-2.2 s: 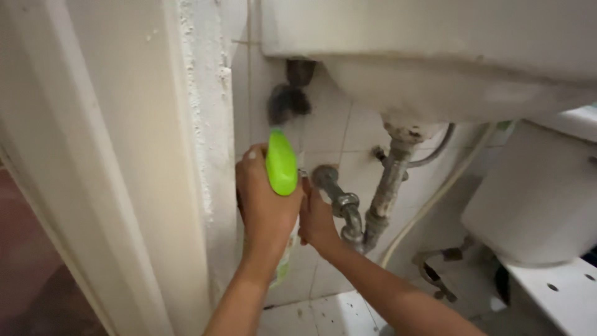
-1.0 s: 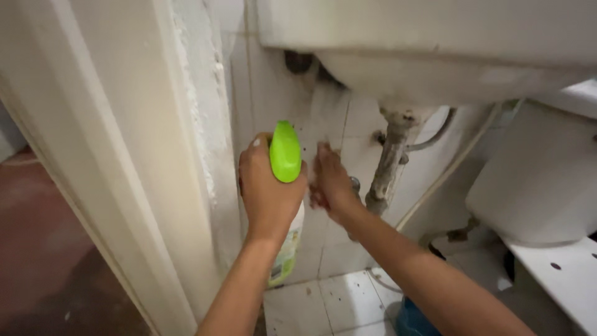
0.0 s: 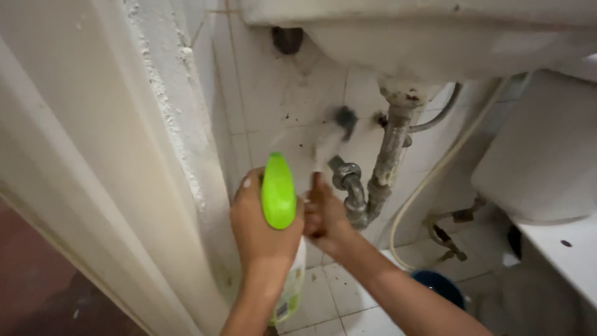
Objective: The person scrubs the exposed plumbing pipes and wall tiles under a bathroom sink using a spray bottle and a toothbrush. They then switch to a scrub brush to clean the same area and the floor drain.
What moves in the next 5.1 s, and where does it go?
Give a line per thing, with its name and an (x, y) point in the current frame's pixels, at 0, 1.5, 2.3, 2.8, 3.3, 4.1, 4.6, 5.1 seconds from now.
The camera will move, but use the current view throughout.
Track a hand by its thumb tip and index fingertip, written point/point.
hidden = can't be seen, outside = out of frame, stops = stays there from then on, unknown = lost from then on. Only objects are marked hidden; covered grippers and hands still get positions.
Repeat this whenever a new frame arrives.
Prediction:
spray bottle with green trigger head: (283, 229) outside (378, 291) outside outside outside outside outside
scrub brush with wooden handle: (323, 163) outside outside outside hidden hidden hidden hidden
left hand: (298, 193)/(277, 170) (284, 316)/(279, 298) (393, 277)/(391, 262) outside outside outside outside outside
right hand: (323, 170)/(313, 187) outside outside outside outside outside outside outside

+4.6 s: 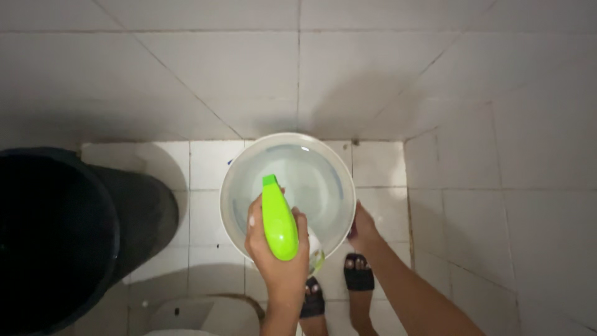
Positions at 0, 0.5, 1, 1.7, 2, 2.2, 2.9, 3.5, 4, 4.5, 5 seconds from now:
spray bottle with green trigger head: (287, 233) (291, 246) (299, 251) (410, 314) (336, 306) (266, 312) (252, 248) (261, 251) (208, 263) (196, 288) (244, 302)
white bucket with blue handle: (288, 198) (294, 201) (273, 208) (391, 263) (365, 240) (335, 237) stops
dark gray rag: hidden hidden hidden (336, 229) (336, 229) (336, 229) (272, 223) (282, 226) (253, 192) (239, 103) (242, 139)
left hand: (295, 213)/(276, 190) (300, 227)/(280, 204) (310, 233)/(295, 212) (427, 314)/(428, 275) (348, 295)/(337, 261) (274, 289)/(255, 273) (257, 241)/(243, 234) (267, 245)/(255, 235) (215, 253)/(191, 246) (198, 273)/(172, 269) (251, 291)/(225, 279)
right hand: (354, 205)/(343, 206) (303, 222)/(308, 222) (303, 224)/(301, 237) (440, 304)/(434, 326) (425, 250)/(419, 258) (398, 208)/(399, 195) (273, 236)/(276, 238) (279, 239)/(285, 242) (258, 181)/(265, 181) (215, 95)/(227, 99) (279, 214)/(291, 217)

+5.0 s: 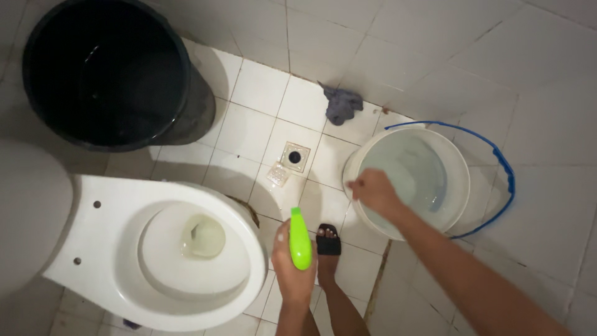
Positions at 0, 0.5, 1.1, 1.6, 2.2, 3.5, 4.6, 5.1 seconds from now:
spray bottle with green trigger head: (301, 248) (316, 267) outside outside outside outside outside (177, 325)
blue long-handled water dipper: hidden hidden (173, 249) (173, 249) (173, 249) hidden (158, 245) (174, 244)
left hand: (311, 242)/(293, 218) (334, 256)/(320, 230) outside outside outside outside outside (170, 319)/(159, 322)
right hand: (349, 185)/(358, 194) (325, 224)/(327, 221) (234, 281)/(248, 279) outside outside outside (159, 255)/(163, 247) (174, 244)/(172, 240)

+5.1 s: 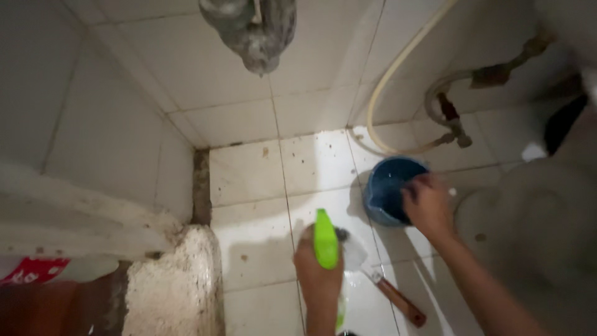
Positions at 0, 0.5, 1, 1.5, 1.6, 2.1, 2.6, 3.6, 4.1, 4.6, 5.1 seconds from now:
spray bottle with green trigger head: (328, 263) (262, 287) (223, 309) outside outside (186, 333) (416, 305) hidden hidden hidden hidden
blue long-handled water dipper: (399, 193) (411, 217) (322, 262) (179, 241) (216, 243) (275, 241) outside hidden hidden hidden hidden
left hand: (337, 243)/(322, 224) (262, 258)/(238, 238) (222, 278)/(186, 264) (140, 293)/(110, 292) (144, 297)/(110, 291) (195, 278)/(169, 257) (472, 238)/(448, 189) unknown
right hand: (407, 194)/(411, 189) (469, 281)/(467, 268) (359, 238)/(362, 235) (253, 232)/(262, 224) (295, 241)/(298, 223) (333, 285)/(325, 292) outside unknown

